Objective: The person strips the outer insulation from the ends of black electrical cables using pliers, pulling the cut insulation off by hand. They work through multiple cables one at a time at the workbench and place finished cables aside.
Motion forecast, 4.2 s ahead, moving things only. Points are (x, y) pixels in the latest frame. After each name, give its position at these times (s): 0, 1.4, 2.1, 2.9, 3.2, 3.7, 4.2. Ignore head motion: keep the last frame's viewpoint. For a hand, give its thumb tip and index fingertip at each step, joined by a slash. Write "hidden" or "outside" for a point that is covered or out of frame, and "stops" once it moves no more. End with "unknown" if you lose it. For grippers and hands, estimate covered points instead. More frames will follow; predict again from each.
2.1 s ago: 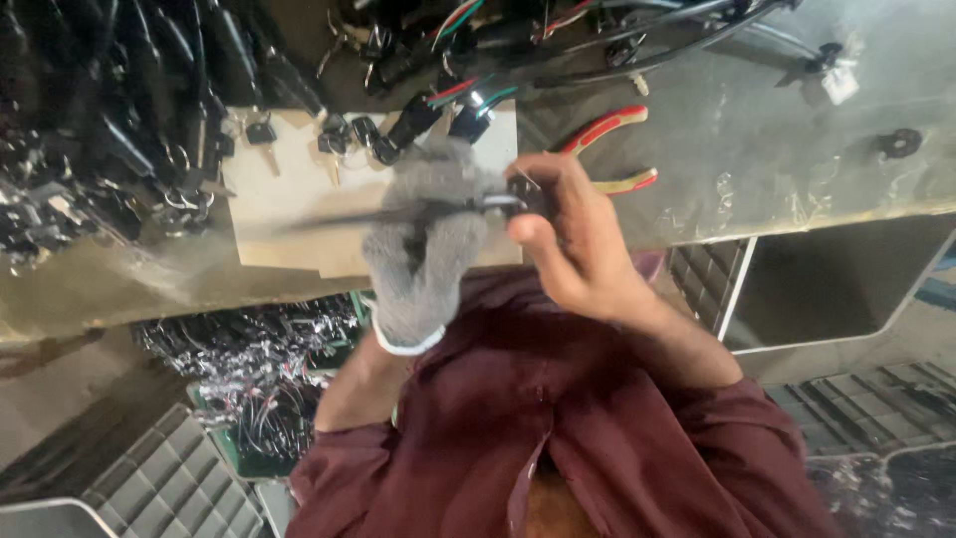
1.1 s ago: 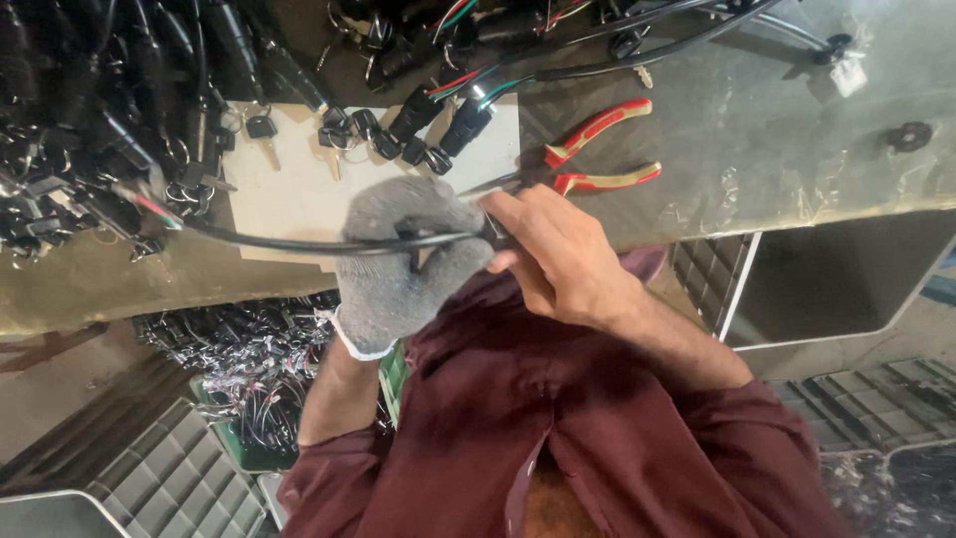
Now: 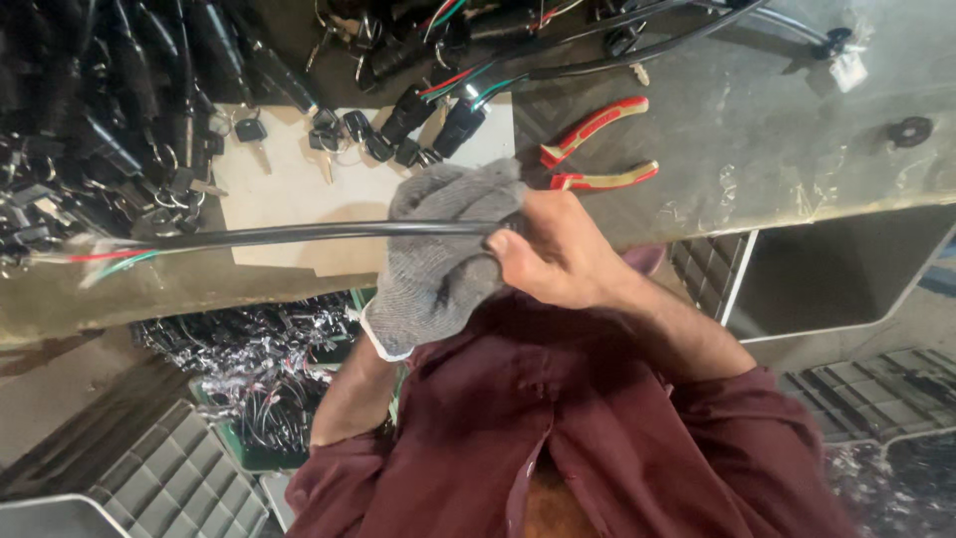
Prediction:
red and yellow needle-nose pliers: (568, 161) (630, 191) (543, 228) (557, 206) (578, 219) (556, 211) (556, 203)
black cable with key switch: (381, 229) (538, 127) (551, 171) (548, 139) (591, 132) (568, 119) (579, 121)
left hand: (500, 263)/(508, 207) (498, 236)/(512, 193) (479, 269)/(469, 184) (534, 254)/(475, 160) (528, 239)/(477, 187) (522, 251)/(479, 173) (523, 233)/(476, 148)
right hand: (509, 246)/(487, 234) (568, 216)/(568, 177) (504, 217)/(534, 191) (531, 202)/(556, 168) (552, 202)/(585, 188) (533, 208)/(561, 192) (542, 204)/(555, 172)

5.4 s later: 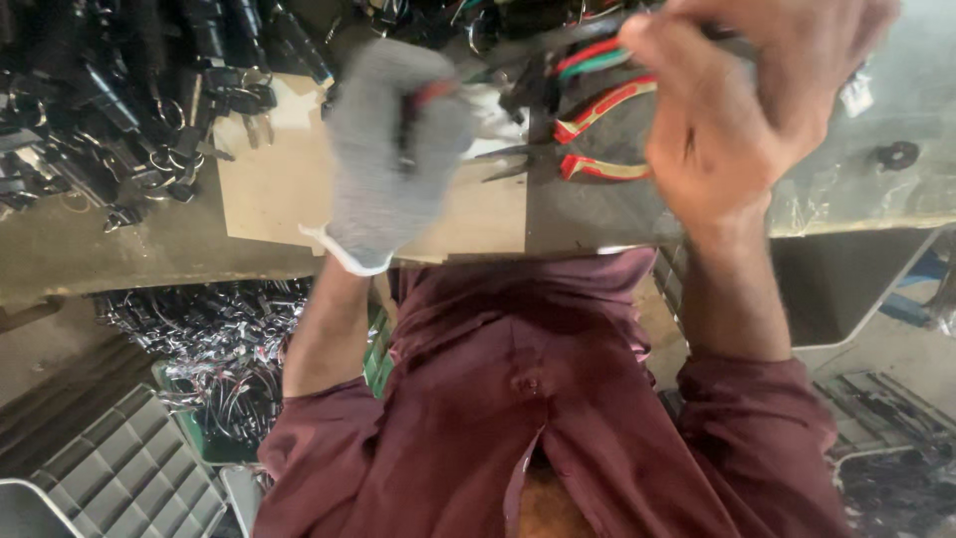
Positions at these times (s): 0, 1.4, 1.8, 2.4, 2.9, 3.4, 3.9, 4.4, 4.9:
red and yellow needle-nose pliers: (580, 149) (580, 149) (580, 149) (580, 149) (580, 149) (580, 149) (580, 149) (580, 149) (588, 188)
black cable with key switch: (545, 45) (422, 189) (664, 249) (432, 209) (402, 182) (382, 176) (410, 243) (379, 85) (566, 129)
left hand: (436, 86)/(433, 80) (499, 278)/(508, 208) (575, 300)/(584, 277) (509, 218)/(495, 176) (544, 239)/(515, 187) (540, 247)/(546, 181) (521, 286)/(525, 265) (446, 185)/(457, 146) (509, 263)/(521, 198)
right hand: (645, 63)/(636, 52) (536, 310)/(541, 273) outside/(863, 234) (540, 212)/(537, 164) (551, 223)/(542, 177) (535, 221)/(506, 202) (519, 287)/(480, 249) (520, 235)/(567, 137) (547, 207)/(561, 174)

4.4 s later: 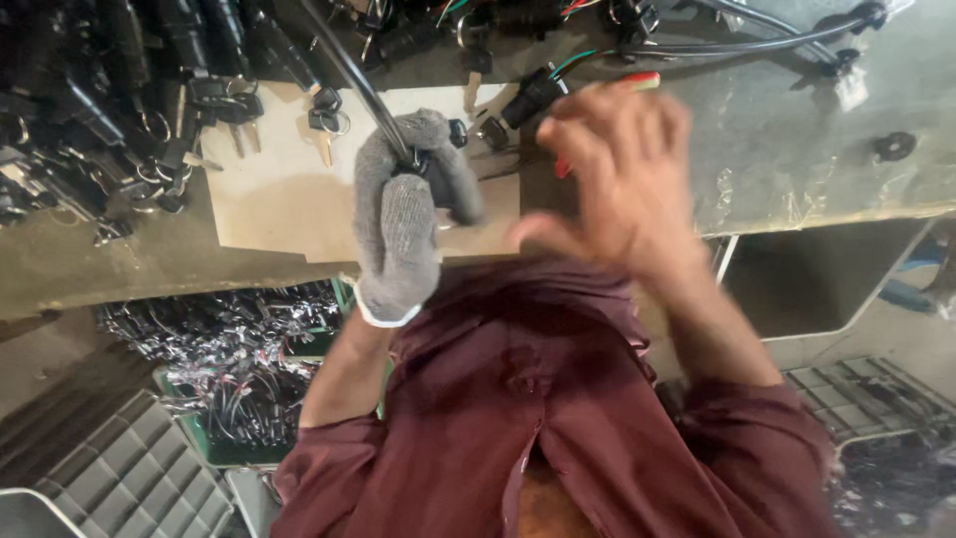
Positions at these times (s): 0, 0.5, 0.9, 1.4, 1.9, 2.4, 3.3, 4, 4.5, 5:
red and yellow needle-nose pliers: (562, 149) (583, 192) (562, 200) (560, 205) (552, 231) (563, 225) (565, 152) stops
black cable with key switch: (366, 93) (557, 130) (591, 134) (571, 117) (611, 122) (631, 151) hidden hidden hidden hidden
black cable with key switch: (699, 51) (699, 51) (699, 51) (699, 51) (699, 51) (699, 51) (621, 112) (463, 287) (652, 345) (436, 118)
left hand: (438, 189)/(449, 149) (505, 266)/(515, 200) (511, 301)/(505, 203) (525, 239)/(471, 171) (512, 235)/(484, 178) (526, 290)/(520, 193) (549, 263)/(572, 251) (328, 249)/(414, 243) (601, 364)/(605, 362) (455, 204)/(489, 180)
right hand: (516, 236)/(560, 136) (542, 207)/(556, 173) (507, 191)/(563, 170) (528, 197)/(575, 184) (532, 230)/(553, 197) (534, 207)/(547, 171) (647, 191)/(651, 109) (471, 280)/(484, 258) (704, 399)/(752, 381) (546, 195)/(554, 114)

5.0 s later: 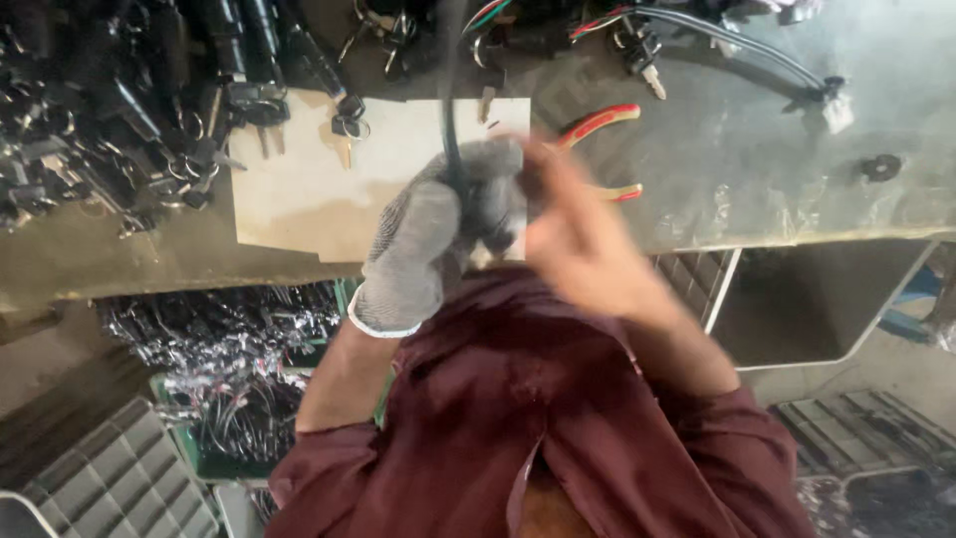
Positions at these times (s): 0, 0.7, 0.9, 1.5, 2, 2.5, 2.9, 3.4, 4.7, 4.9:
red and yellow needle-nose pliers: (580, 155) (580, 155) (580, 155) (580, 155) (580, 155) (580, 155) (629, 160) (565, 212) (561, 224) (562, 233)
black cable with key switch: (450, 127) (403, 267) (389, 258) (371, 189) (387, 294) (411, 88) (541, 112) (602, 144) (626, 138) (683, 201)
left hand: (465, 206)/(498, 186) (531, 258)/(477, 168) (530, 247)/(467, 164) (524, 226)/(513, 194) (515, 314)/(532, 278) (453, 195)/(473, 142) (488, 235)/(510, 199) (521, 292)/(517, 187) (531, 284)/(512, 184) (535, 321)/(545, 223)
right hand: (550, 205)/(560, 128) (560, 232)/(549, 187) (553, 233)/(553, 190) (535, 224)/(515, 209) (523, 302)/(482, 270) (488, 260)/(531, 157) (570, 210)/(601, 156) (519, 205)/(574, 191) (516, 206)/(557, 196) (518, 235)/(557, 220)

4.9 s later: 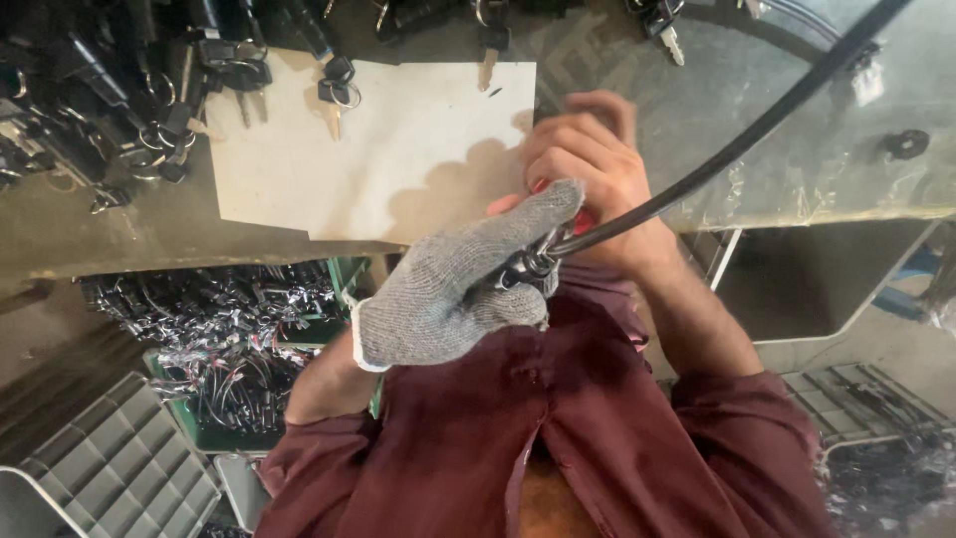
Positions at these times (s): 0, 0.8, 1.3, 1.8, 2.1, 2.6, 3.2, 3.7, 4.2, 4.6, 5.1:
red and yellow needle-nose pliers: (568, 214) (585, 125) stops
black cable with key switch: hidden hidden (637, 21) (407, 383) (422, 219) (721, 335) (500, 188) (345, 188) (376, 119) (399, 118) (431, 140)
left hand: (536, 304)/(549, 201) (191, 66)/outside (520, 178)/(537, 147) (473, 182)/(482, 144) (406, 219)/(414, 168) (627, 357)/(643, 336) (501, 192)/(515, 147) (527, 224)/(503, 178) (537, 210)/(515, 164) (519, 195)/(515, 153) (556, 240)/(574, 173)
right hand: (518, 213)/(561, 197) outside (596, 108)/(609, 45) (421, 386)/(384, 334) (470, 254)/(479, 232) (879, 481)/(822, 390) (534, 203)/(532, 161) (541, 209)/(544, 160) (547, 203)/(546, 157) (538, 193)/(534, 149) (552, 220)/(517, 186)

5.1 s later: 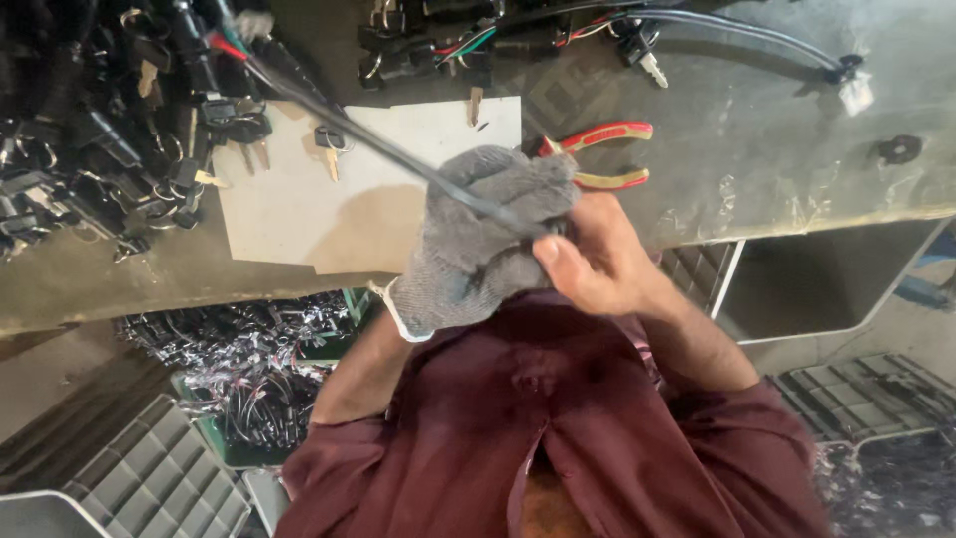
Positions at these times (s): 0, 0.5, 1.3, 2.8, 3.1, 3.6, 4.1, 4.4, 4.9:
red and yellow needle-nose pliers: (575, 158) (575, 158) (575, 158) (575, 158) (575, 158) (575, 158) (564, 165) (669, 170) (558, 204)
black cable with key switch: (426, 173) (426, 225) (562, 121) (550, 110) (567, 111) (553, 123) (540, 99) (582, 121) (611, 146)
left hand: (553, 261)/(565, 198) (538, 273)/(542, 247) (512, 244)/(529, 201) (498, 221)/(505, 193) (513, 244)/(510, 214) (502, 259)/(490, 216) (461, 198)/(484, 181) (483, 221)/(508, 191) (503, 260)/(482, 172)
right hand: (547, 243)/(512, 211) (540, 275)/(493, 238) (544, 190)/(534, 168) (513, 237)/(522, 213) (523, 233)/(542, 192) (514, 265)/(516, 227) (545, 218)/(581, 131) (585, 207)/(595, 163) (510, 197)/(568, 186)

